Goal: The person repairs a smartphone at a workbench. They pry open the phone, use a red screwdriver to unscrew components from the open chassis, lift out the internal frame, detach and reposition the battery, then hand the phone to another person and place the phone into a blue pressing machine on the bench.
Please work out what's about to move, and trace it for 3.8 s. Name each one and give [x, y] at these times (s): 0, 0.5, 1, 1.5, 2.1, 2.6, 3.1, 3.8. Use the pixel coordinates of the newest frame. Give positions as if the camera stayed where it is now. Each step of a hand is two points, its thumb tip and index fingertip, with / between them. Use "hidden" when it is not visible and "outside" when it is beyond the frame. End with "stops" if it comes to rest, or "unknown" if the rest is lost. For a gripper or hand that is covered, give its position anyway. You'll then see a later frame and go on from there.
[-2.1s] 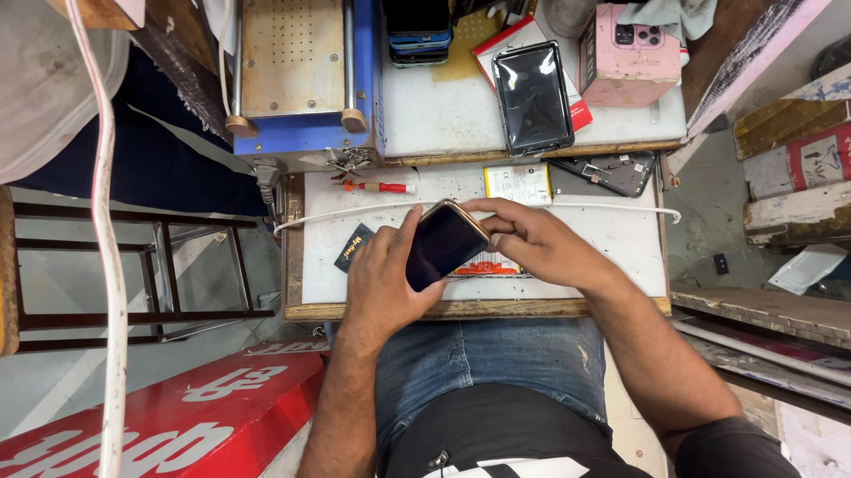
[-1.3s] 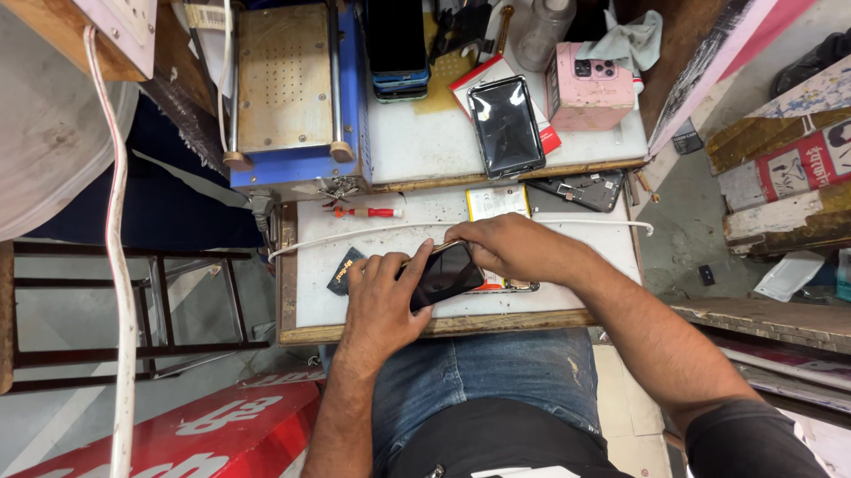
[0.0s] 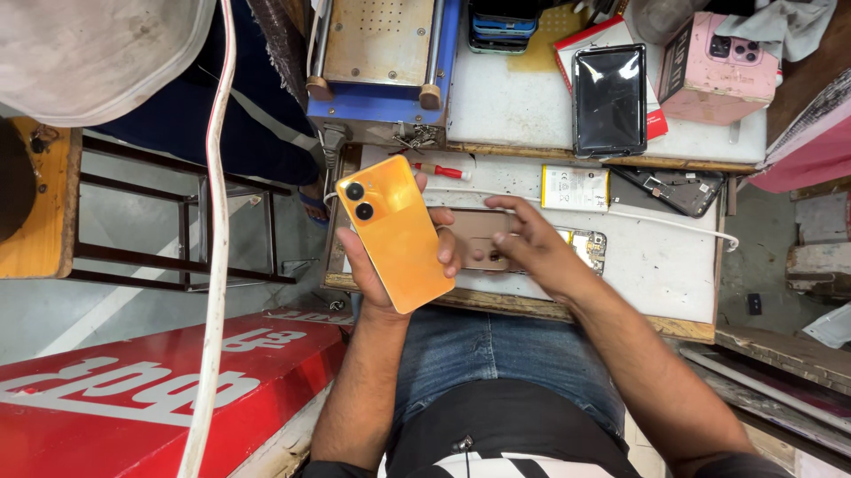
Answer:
orange-backed smartphone: [395, 232] [408, 236] [414, 235] [449, 229] [449, 239] [449, 242] [443, 250] [427, 244]
brown phone case: [476, 240] [432, 247] [376, 256] stops
left hand: [333, 232]/[418, 176] [349, 225]/[426, 179] [354, 223]/[429, 177] [391, 218]/[467, 178] [431, 246]/[438, 193] [458, 255]/[416, 205] [387, 260]/[462, 215] [367, 239]/[447, 214]
right hand: [494, 236]/[486, 203] [468, 268]/[455, 220] [477, 280]/[475, 231] [463, 320]/[484, 258] [491, 307]/[488, 265] [501, 300]/[497, 267] [516, 288]/[481, 276] [500, 293]/[467, 286]

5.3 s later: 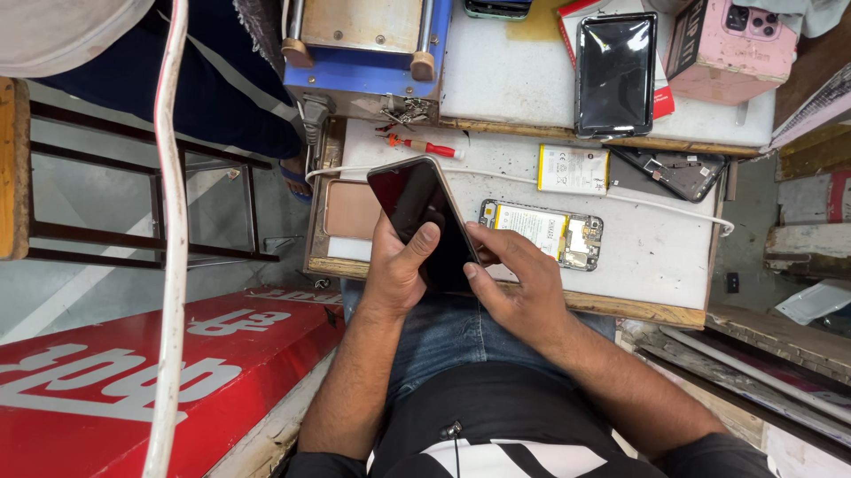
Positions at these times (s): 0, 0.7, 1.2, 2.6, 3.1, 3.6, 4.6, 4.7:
orange-backed smartphone: [424, 223] [435, 226] [411, 241] [377, 196] [382, 190] stops
left hand: [432, 228]/[431, 183] [412, 218]/[419, 177] [403, 205]/[442, 191] [460, 180]/[455, 151] [499, 229]/[497, 201] [501, 263]/[484, 217] [506, 254]/[503, 209] [520, 249]/[511, 202]
right hand: [468, 269]/[470, 224] [472, 267]/[478, 219] [472, 299]/[461, 268] [596, 272]/[613, 217] [597, 264]/[608, 222] [529, 244]/[511, 230] [513, 259]/[518, 230] [517, 258]/[517, 226]

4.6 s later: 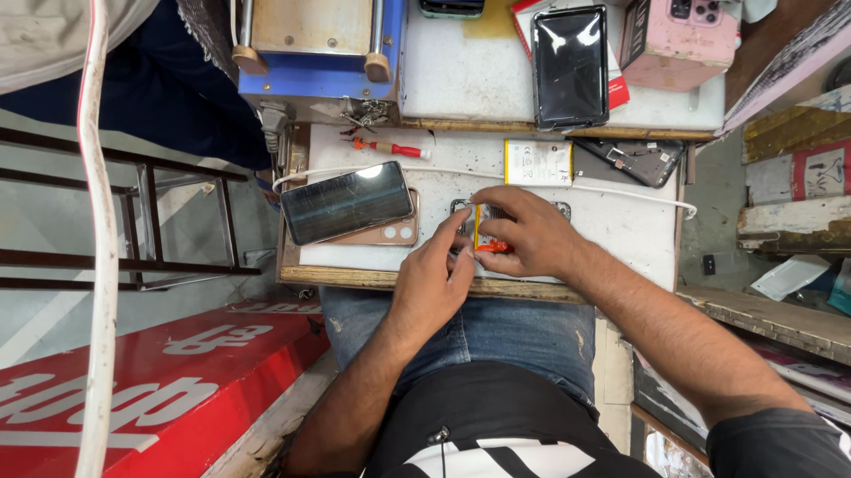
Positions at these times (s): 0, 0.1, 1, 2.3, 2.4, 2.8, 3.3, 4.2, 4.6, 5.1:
white battery with red and yellow edges: [489, 228] [491, 227] [452, 205] [465, 159] stops
left hand: [470, 252]/[464, 209] [483, 246]/[471, 201] [427, 224]/[413, 185] [448, 241]/[440, 220] [449, 246]/[442, 226] [458, 250]/[443, 242] [458, 247]/[447, 248] [452, 244]/[444, 243] [453, 238]/[447, 234] [452, 234]/[454, 227]
right hand: [478, 257]/[481, 228] [482, 255]/[478, 224] [561, 258]/[571, 218] [547, 272]/[544, 242] [548, 273]/[544, 243] [549, 274]/[543, 244] [548, 273]/[541, 245] [510, 282]/[504, 250] [473, 281]/[465, 246] [466, 282]/[458, 243]

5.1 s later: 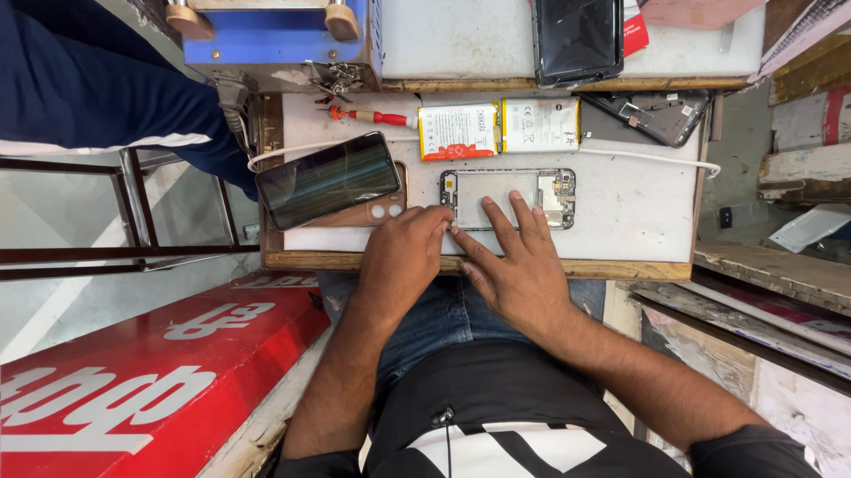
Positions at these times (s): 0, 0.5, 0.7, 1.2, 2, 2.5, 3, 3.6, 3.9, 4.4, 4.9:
left hand: [446, 221]/[448, 213] [443, 221]/[435, 220] [445, 219]/[434, 220] [445, 217]/[433, 220] [312, 130]/[307, 121] [338, 122]/[335, 122] [439, 225]/[430, 228] [445, 218]/[432, 226] stops

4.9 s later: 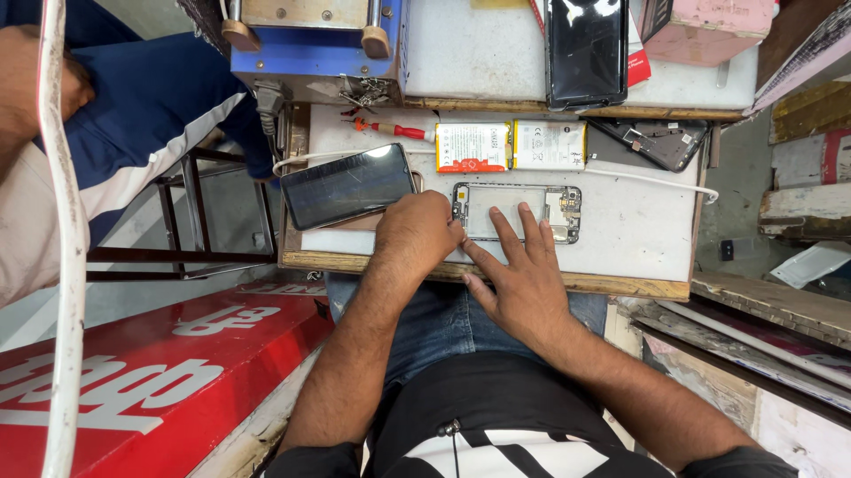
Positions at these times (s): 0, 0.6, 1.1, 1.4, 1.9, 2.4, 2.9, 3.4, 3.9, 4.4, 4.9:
red screwdriver: [395, 130] [395, 130] [395, 130] [395, 130] [395, 130] [395, 130] [395, 130] [395, 130] [395, 130] [395, 130] [404, 168]
left hand: [459, 228]/[444, 228] [399, 224]/[395, 218] [446, 241]/[453, 212] [452, 233]/[444, 211] [455, 226]/[450, 208] [456, 227]/[449, 205] [454, 229]/[447, 213] [440, 233]/[449, 202] [457, 230]/[453, 205] [412, 169]/[412, 145] [411, 131]/[419, 112]
right hand: [466, 282]/[464, 241] [501, 280]/[497, 247] [554, 258]/[548, 237] [492, 263]/[483, 238] [478, 257]/[472, 222] [466, 264]/[464, 219] [464, 260]/[463, 215] [462, 259]/[460, 219] [591, 228]/[590, 202] [604, 233]/[606, 210] [605, 238]/[606, 215]

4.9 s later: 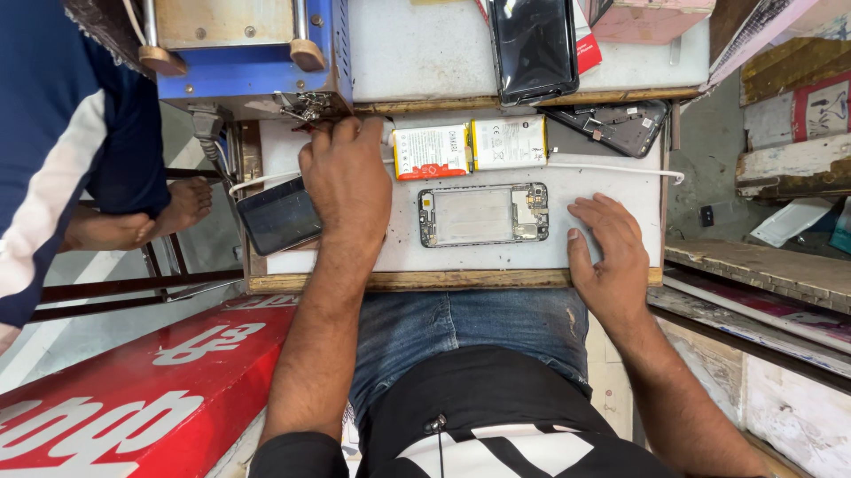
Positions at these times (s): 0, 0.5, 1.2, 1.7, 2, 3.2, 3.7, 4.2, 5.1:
red screwdriver: [362, 180] [377, 228] [393, 244] [423, 236] [412, 235] [399, 240] [371, 226] [368, 229] [358, 229]
glossy black tray: [535, 48] [535, 48] [535, 48] [535, 48] [535, 48] [475, 6] [482, 4] stops
flat red and white battery box: [588, 48] [588, 48] [588, 48] [588, 48] [588, 48] [441, 42] stops
left hand: [367, 143]/[373, 123] [380, 237]/[382, 218] [411, 261]/[392, 243] [428, 237]/[420, 220] [431, 234]/[415, 221] [414, 239]/[405, 229] [378, 232]/[396, 226] [379, 230]/[396, 226] [358, 238]/[378, 226]
right hand: [574, 233]/[573, 210] [583, 233]/[582, 211] [615, 233]/[615, 212] [588, 230]/[588, 211] [595, 193]/[604, 166] [529, 97]/[525, 46] [646, 127]/[646, 115] [337, 125]/[328, 97] [547, 208]/[548, 210]

